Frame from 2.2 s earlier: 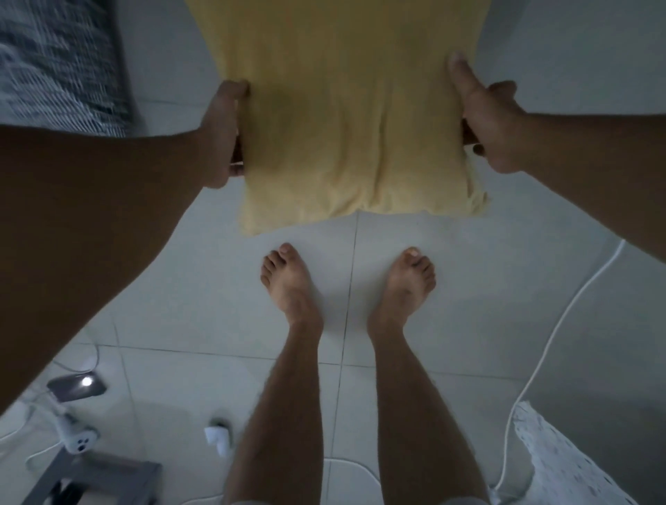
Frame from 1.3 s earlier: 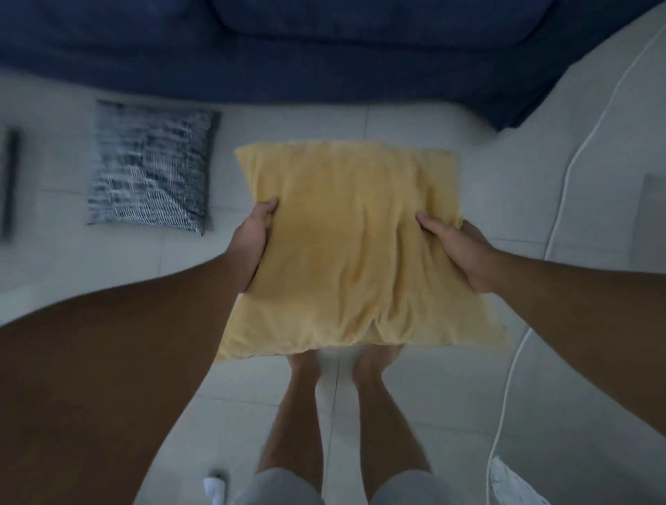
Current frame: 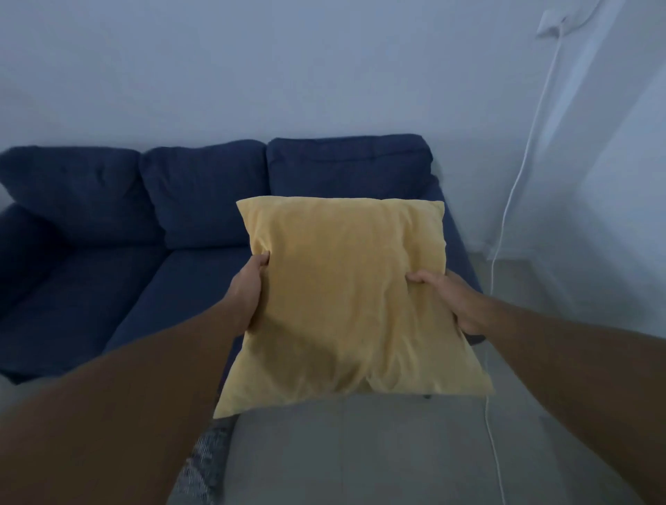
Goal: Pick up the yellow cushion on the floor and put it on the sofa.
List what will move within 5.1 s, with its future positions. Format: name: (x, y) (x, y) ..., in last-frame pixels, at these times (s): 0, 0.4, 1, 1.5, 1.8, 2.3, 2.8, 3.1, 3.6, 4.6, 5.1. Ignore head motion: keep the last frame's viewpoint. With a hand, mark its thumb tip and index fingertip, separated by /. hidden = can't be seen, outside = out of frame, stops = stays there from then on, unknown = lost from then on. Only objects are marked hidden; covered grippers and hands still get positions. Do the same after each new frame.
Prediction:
yellow cushion: (349, 297) (345, 236) (356, 194) (348, 227) (345, 240) (348, 237) (344, 240) (341, 254) (342, 256) (340, 246) (340, 240)
left hand: (265, 252)/(269, 267) (227, 154)/(246, 182) (244, 101)/(262, 125) (282, 151)/(294, 168) (289, 164)/(296, 186) (294, 158)/(294, 190) (300, 180)/(295, 199) (298, 188)/(293, 205) (299, 202)/(287, 212) (293, 179)/(277, 181) (283, 182)/(286, 181)
right hand: (401, 271)/(413, 271) (381, 181)/(389, 190) (386, 83)/(402, 128) (381, 148)/(392, 157) (379, 177)/(385, 179) (374, 193)/(382, 191) (368, 199)/(380, 196) (366, 207)/(377, 210) (368, 209)/(384, 204) (379, 184)/(390, 189) (389, 184)/(389, 183)

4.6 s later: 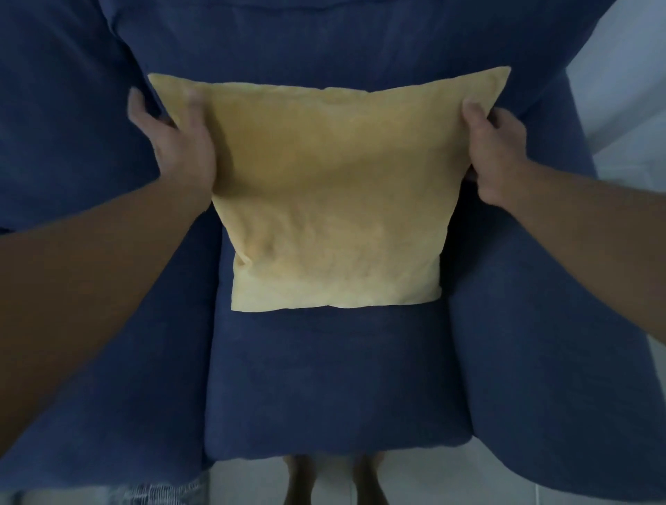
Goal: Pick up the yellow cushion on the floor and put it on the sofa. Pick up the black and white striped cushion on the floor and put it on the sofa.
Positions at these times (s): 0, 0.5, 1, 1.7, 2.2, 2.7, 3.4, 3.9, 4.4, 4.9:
yellow cushion: (336, 195) (337, 186) (339, 188) (332, 178) (346, 190) stops
left hand: (193, 94)/(149, 95) (162, 106)/(172, 101) (174, 175)/(222, 193) (182, 174)/(237, 192) (202, 216)/(235, 234) (279, 434)/(268, 427) outside outside outside outside
right hand: (464, 99)/(480, 105) (493, 101)/(496, 100) (469, 181)/(448, 199) (452, 126)/(453, 122) (461, 192)/(447, 199) (384, 335)/(392, 322) (154, 472)/(166, 435) outside outside outside/(105, 489)

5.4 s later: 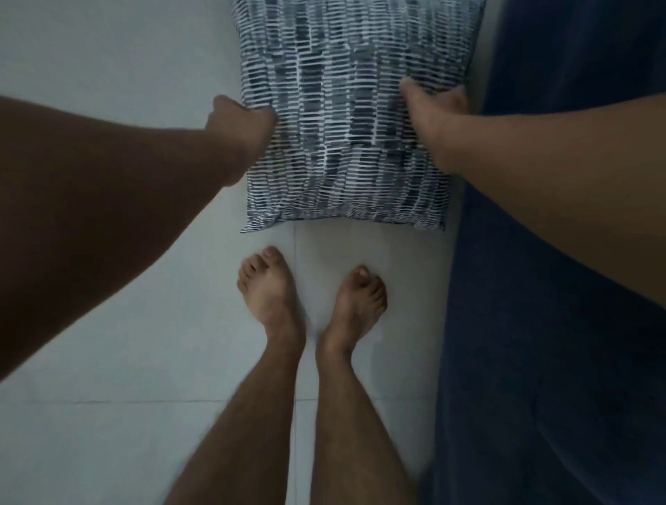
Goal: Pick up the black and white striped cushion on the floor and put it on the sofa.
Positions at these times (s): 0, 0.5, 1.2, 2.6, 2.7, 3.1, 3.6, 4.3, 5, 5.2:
black and white striped cushion: (349, 104) (321, 168) (262, 134) hidden hidden hidden hidden hidden hidden hidden
left hand: (275, 111)/(253, 122) (266, 249)/(247, 234) outside/(81, 57) unknown
right hand: (404, 76)/(455, 92) (374, 118)/(405, 156) outside/(420, 62) unknown

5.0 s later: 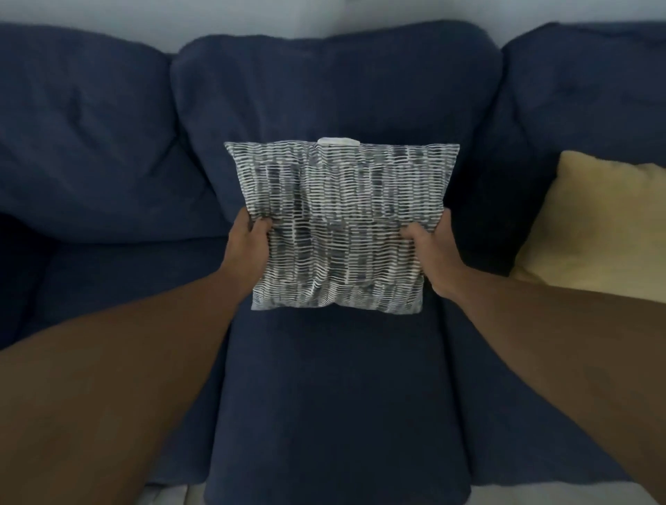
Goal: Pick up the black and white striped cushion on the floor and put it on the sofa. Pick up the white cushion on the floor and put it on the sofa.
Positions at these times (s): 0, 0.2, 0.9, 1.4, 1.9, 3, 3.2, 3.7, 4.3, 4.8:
black and white striped cushion: (341, 224) (343, 225) (345, 222) (346, 231) (348, 233) (390, 196) stops
left hand: (264, 219)/(273, 212) (272, 225)/(277, 218) (266, 161)/(263, 172) (258, 158)/(265, 159) (265, 144)/(238, 130) (234, 398)/(225, 376) (196, 443)/(194, 437) outside outside outside
right hand: (405, 233)/(417, 212) (411, 237)/(415, 218) (433, 175)/(439, 183) (439, 172)/(438, 172) (433, 174)/(437, 163) (310, 328)/(324, 310) (229, 366)/(243, 339) outside outside outside

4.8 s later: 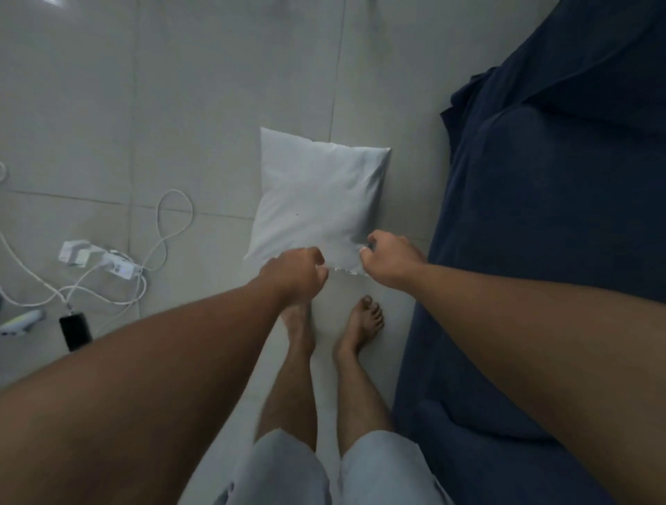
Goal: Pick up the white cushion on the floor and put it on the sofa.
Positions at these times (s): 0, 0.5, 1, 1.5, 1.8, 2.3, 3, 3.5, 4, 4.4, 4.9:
white cushion: (315, 205) (315, 205) (320, 203) (311, 222) (319, 228) (347, 204) outside hidden hidden hidden outside
left hand: (324, 267)/(319, 262) (284, 231)/(277, 239) (295, 269)/(291, 270) (267, 212)/(262, 215) (269, 192)/(267, 195) (289, 131)/(281, 141) unknown
right hand: (365, 249)/(369, 245) (350, 227)/(358, 228) (355, 197)/(381, 203) (344, 221)/(355, 219) (359, 195)/(379, 203) (417, 149)/(439, 159) unknown

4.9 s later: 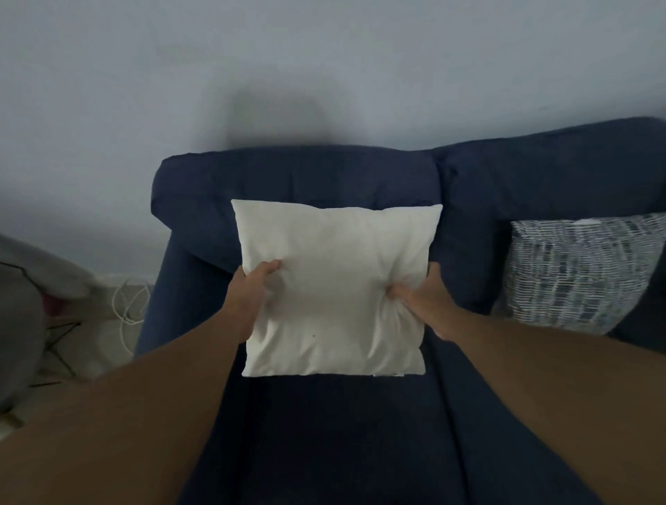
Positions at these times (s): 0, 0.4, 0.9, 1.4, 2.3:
white cushion: (335, 289) (328, 292) (333, 273) stops
left hand: (277, 262)/(270, 263) (279, 278)/(273, 276) (286, 261)/(283, 262) (280, 254)/(279, 258) (263, 233)/(256, 235)
right hand: (382, 287)/(412, 266) (372, 291)/(394, 274) (373, 283)/(395, 273) (379, 267)/(387, 263) (395, 227)/(396, 227)

